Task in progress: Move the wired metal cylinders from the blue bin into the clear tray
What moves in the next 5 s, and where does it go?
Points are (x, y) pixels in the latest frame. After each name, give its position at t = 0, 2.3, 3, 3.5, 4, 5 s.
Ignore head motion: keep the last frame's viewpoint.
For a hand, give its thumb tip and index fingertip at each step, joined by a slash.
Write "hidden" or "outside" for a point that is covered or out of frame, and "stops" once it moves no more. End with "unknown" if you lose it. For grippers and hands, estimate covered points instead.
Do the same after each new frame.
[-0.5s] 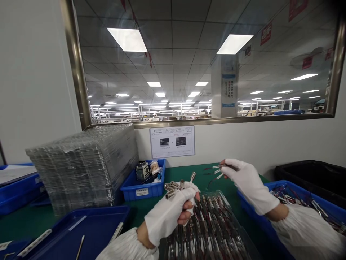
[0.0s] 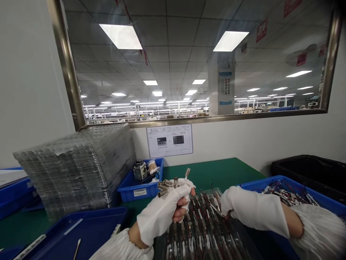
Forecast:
bunch of wired metal cylinders: (172, 186) (207, 206) (200, 189) (169, 169) (173, 171) (173, 172)
left hand: (190, 185)/(194, 193) (211, 205)/(213, 217) (201, 194)/(201, 207) (176, 174)/(176, 184) (174, 171)/(174, 180) (172, 170)/(174, 180)
right hand: (224, 211)/(228, 218) (200, 211)/(193, 208) (204, 195)/(204, 194) (208, 179)/(208, 176) unknown

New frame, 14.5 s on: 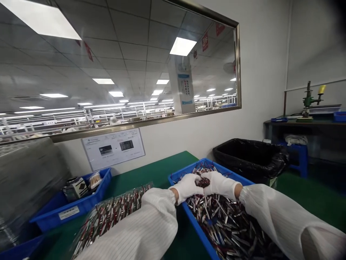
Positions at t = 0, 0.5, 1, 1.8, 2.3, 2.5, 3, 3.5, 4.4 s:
large bunch of wired metal cylinders: (203, 182) (204, 175) (202, 184) (201, 174) (202, 172) (201, 165) (191, 157) (203, 160) (202, 166)
left hand: (205, 193)/(204, 183) (200, 175)/(202, 173) (201, 199)/(203, 179) (198, 168)/(192, 154) (211, 175)/(213, 171) (204, 154)/(206, 154) (189, 149)/(194, 150) (209, 156)/(206, 154) (201, 150)/(204, 150)
right hand: (203, 195)/(200, 183) (204, 181)/(201, 175) (206, 198)/(200, 178) (205, 181)/(203, 178) (200, 165)/(199, 158) (207, 156)/(200, 157) (201, 166)/(200, 169) (199, 156)/(196, 156) (206, 156)/(193, 156)

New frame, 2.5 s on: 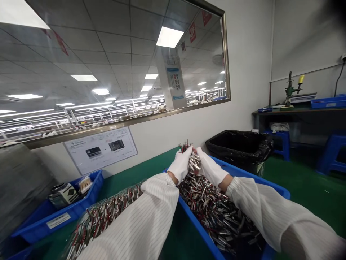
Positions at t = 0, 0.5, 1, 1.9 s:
large bunch of wired metal cylinders: (192, 159) (183, 152) (194, 154) (193, 160)
left hand: (195, 148)/(197, 148) (181, 145)/(185, 145) (200, 149)/(197, 147) (192, 144)/(194, 144)
right hand: (198, 150)/(192, 151) (193, 159)/(193, 163) (190, 150)/(188, 150) (197, 150)/(185, 150)

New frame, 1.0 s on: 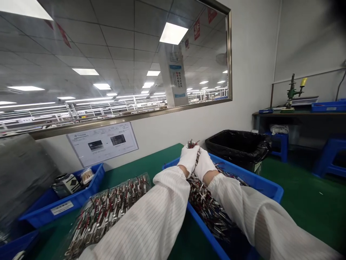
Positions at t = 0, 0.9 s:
left hand: (199, 146)/(197, 144) (192, 140)/(194, 141)

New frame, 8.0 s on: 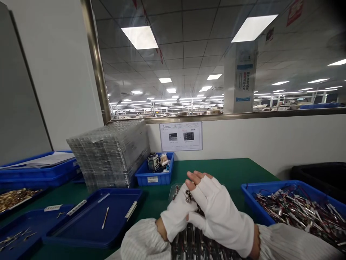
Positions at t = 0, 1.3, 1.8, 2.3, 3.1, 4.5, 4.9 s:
large bunch of wired metal cylinders: (190, 196) (196, 199) (194, 197) (196, 198) (198, 199) (199, 202) (199, 202)
left hand: (204, 197)/(208, 189) (196, 202)/(203, 193) (201, 209)/(209, 201) (200, 201)/(208, 191) (201, 206)/(199, 188) (201, 199)/(200, 191) (202, 196)/(202, 199)
right hand: (193, 217)/(190, 183) (194, 212)/(195, 182) (194, 208)/(194, 182) (194, 208)/(194, 183) (193, 212)/(192, 187) (196, 211)/(192, 189) (195, 213)/(190, 190)

